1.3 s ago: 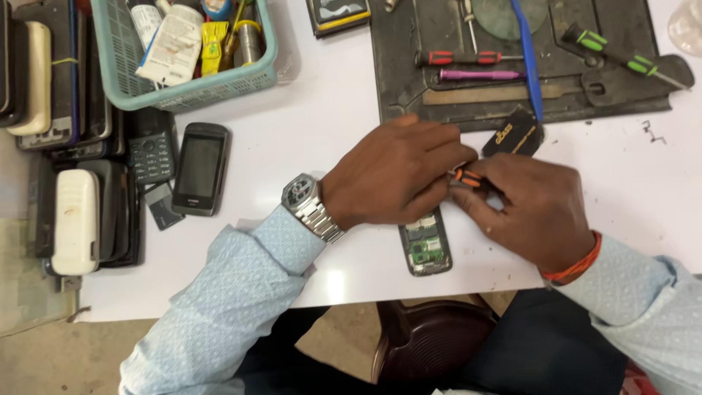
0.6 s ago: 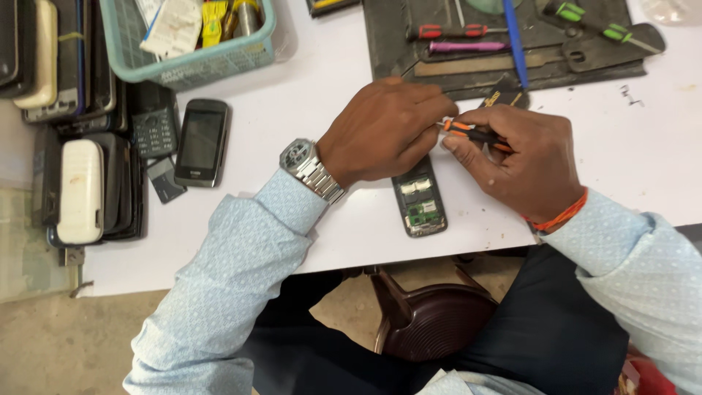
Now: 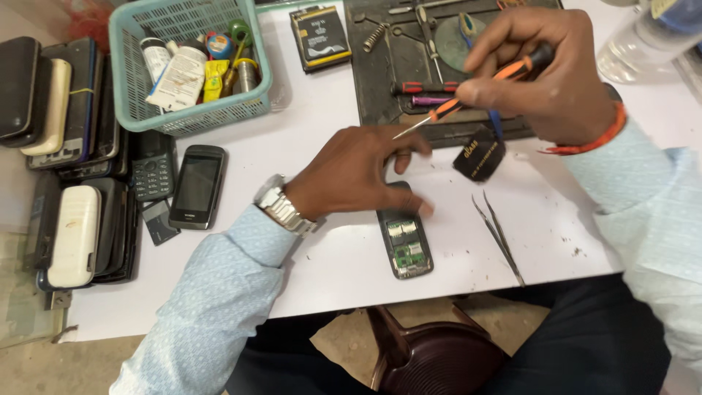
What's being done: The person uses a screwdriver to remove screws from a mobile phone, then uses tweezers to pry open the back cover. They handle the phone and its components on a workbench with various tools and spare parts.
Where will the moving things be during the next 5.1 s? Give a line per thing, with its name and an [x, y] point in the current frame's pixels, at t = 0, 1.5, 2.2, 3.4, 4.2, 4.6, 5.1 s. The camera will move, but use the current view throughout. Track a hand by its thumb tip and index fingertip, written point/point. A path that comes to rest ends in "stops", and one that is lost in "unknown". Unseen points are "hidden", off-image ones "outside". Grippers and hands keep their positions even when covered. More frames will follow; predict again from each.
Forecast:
orange and black screwdriver: [483, 88] [461, 159] [457, 164] [458, 177] [458, 164] [458, 174] [447, 172]
opened black phone with exposed circuit board: [405, 230] [416, 184] [411, 186] [408, 185] stops
left hand: [423, 214]/[418, 159] [416, 171]/[389, 166] [415, 170]/[388, 167] [418, 170]/[388, 166] [418, 171]/[389, 167] [420, 169]/[389, 167] [415, 167]/[392, 161]
right hand: [467, 95]/[480, 78] [437, 179]/[439, 168] [436, 188]/[425, 172] [433, 210]/[427, 201] [434, 195]/[428, 185] [434, 205]/[425, 198] [428, 201]/[426, 198]

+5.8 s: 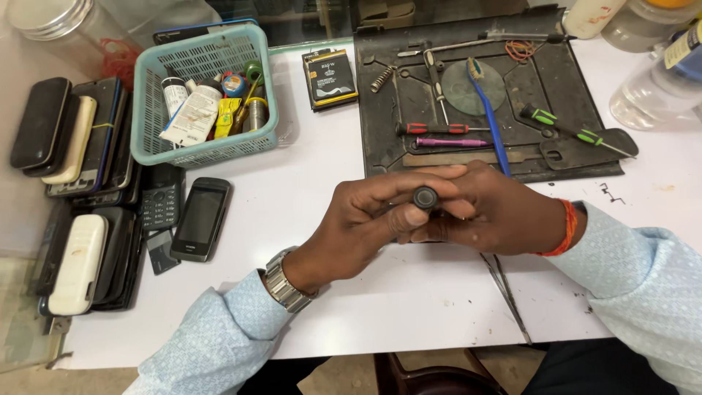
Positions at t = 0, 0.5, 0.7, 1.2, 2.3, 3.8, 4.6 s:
opened black phone with exposed circuit board: [419, 237] [409, 232] [408, 238] [407, 238] [406, 246] [403, 244] [403, 227]
left hand: [422, 212]/[452, 185] [394, 195]/[437, 185] [391, 181]/[443, 173] [387, 176]/[443, 171] [429, 225]/[439, 207] [424, 228]/[424, 212] [425, 229]/[433, 214]
right hand: [423, 240]/[410, 224] [431, 236]/[417, 227] [427, 237]/[413, 230] [427, 240]/[412, 229] [430, 246]/[419, 237] [415, 247]/[421, 228] [455, 221]/[453, 185]

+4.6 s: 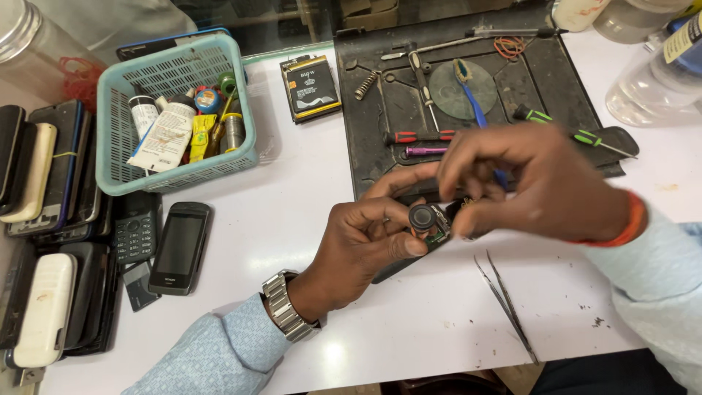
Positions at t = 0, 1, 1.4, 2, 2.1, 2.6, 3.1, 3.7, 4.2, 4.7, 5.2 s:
orange and black screwdriver: [421, 222] [436, 237] [433, 225] [453, 178] [452, 178] [452, 189] [449, 193] [416, 195] [451, 149] [459, 161] [465, 172]
left hand: [420, 244]/[427, 228] [431, 256]/[424, 252] [402, 214]/[428, 176] [358, 171]/[408, 166] [357, 173]/[408, 168] [356, 174]/[415, 174] [361, 182]/[425, 175] [400, 205]/[417, 183] [418, 219]/[422, 174] [405, 214]/[420, 190] [410, 225]/[426, 210]
right hand: [451, 235]/[447, 195] [434, 256]/[403, 233] [429, 258]/[442, 222] [452, 189]/[434, 175] [451, 191]/[430, 176] [448, 201]/[433, 184] [444, 201]/[417, 177] [397, 223]/[428, 198] [439, 153]/[428, 137] [454, 158]/[451, 143] [462, 181]/[455, 160]

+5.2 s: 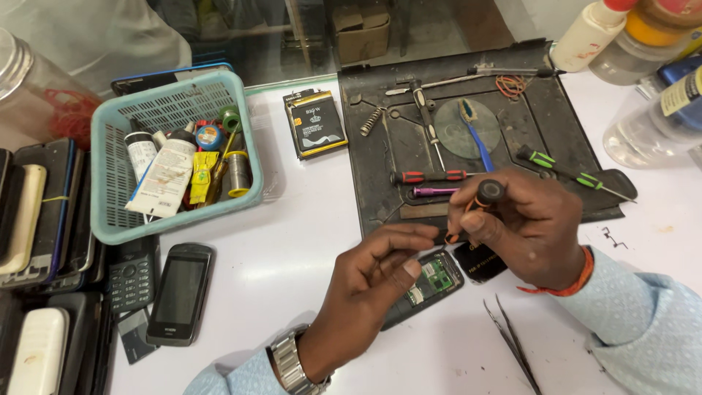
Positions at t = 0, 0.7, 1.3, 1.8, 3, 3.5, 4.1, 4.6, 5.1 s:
orange and black screwdriver: [472, 212] [470, 206] [472, 195] [481, 222] [477, 233] [441, 211] [442, 202] hidden hidden
left hand: [416, 263]/[431, 247] [415, 271]/[429, 259] [413, 271]/[426, 259] [417, 282]/[431, 274] [422, 285]/[438, 269] [427, 253]/[426, 208] [440, 219]/[437, 215] [445, 224]/[454, 217] [424, 232]/[443, 193]
right hand: [469, 222]/[461, 199] [467, 201]/[460, 187] [465, 185]/[461, 172] [479, 222]/[475, 197] [461, 243]/[472, 219] [424, 232]/[436, 200] [421, 228]/[423, 191] [465, 212]/[442, 204] [479, 214]/[478, 210]

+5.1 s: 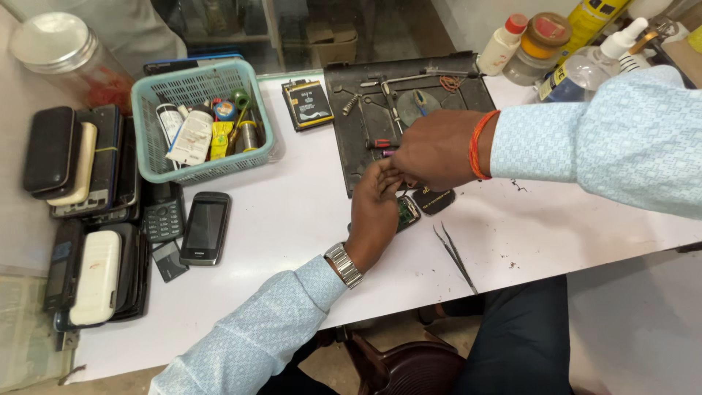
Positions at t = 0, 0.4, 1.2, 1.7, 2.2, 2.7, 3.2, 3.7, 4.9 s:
left hand: [391, 198]/[405, 165] [388, 195]/[401, 162] [388, 181]/[395, 154] [386, 184]/[395, 158] [388, 187]/[399, 163] [389, 186]/[399, 164] [388, 188]/[398, 166] [389, 190]/[404, 169] [422, 213]/[415, 208]
right hand: [431, 175]/[430, 173] [419, 178]/[415, 172] [412, 179]/[431, 178] [441, 211]/[436, 201] [443, 216]/[435, 204] [442, 219]/[438, 209] [441, 218]/[441, 213] [429, 207]/[423, 202] [435, 208]/[430, 194]

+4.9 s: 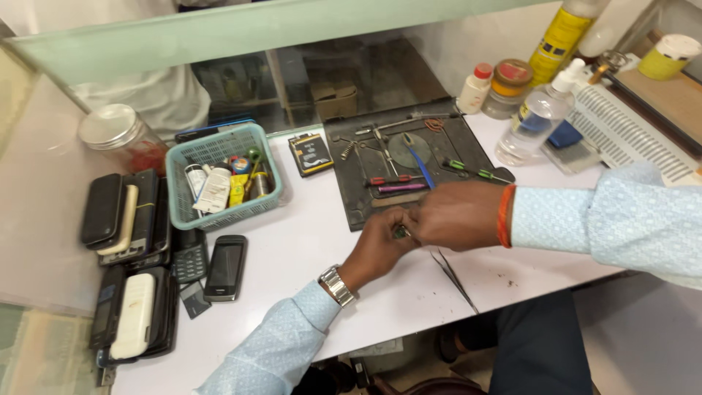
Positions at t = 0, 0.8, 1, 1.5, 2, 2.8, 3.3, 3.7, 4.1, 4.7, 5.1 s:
orange and black screwdriver: hidden hidden hidden hidden hidden [393, 189] [391, 217] [393, 215] [390, 215] [375, 211] [369, 212]
opened black phone with exposed circuit board: [399, 232] [400, 237] [403, 237] [401, 243] [384, 250] stops
left hand: [424, 242]/[416, 238] [424, 245]/[424, 226] [427, 248]/[424, 237] [412, 238]/[421, 212] [387, 216]/[401, 194] [334, 193]/[367, 186] [340, 200]/[381, 194] [342, 199]/[383, 197] [342, 201]/[385, 201] [335, 197]/[380, 196] [332, 192]/[377, 190]
right hand: [434, 236]/[428, 224] [436, 237]/[431, 232] [439, 237]/[438, 233] [447, 237]/[436, 237] [422, 237]/[439, 234] [394, 192]/[388, 197] [389, 228]/[385, 223] [389, 226]/[386, 220] [387, 229]/[382, 221] [365, 237]/[362, 206] [368, 233]/[371, 226]

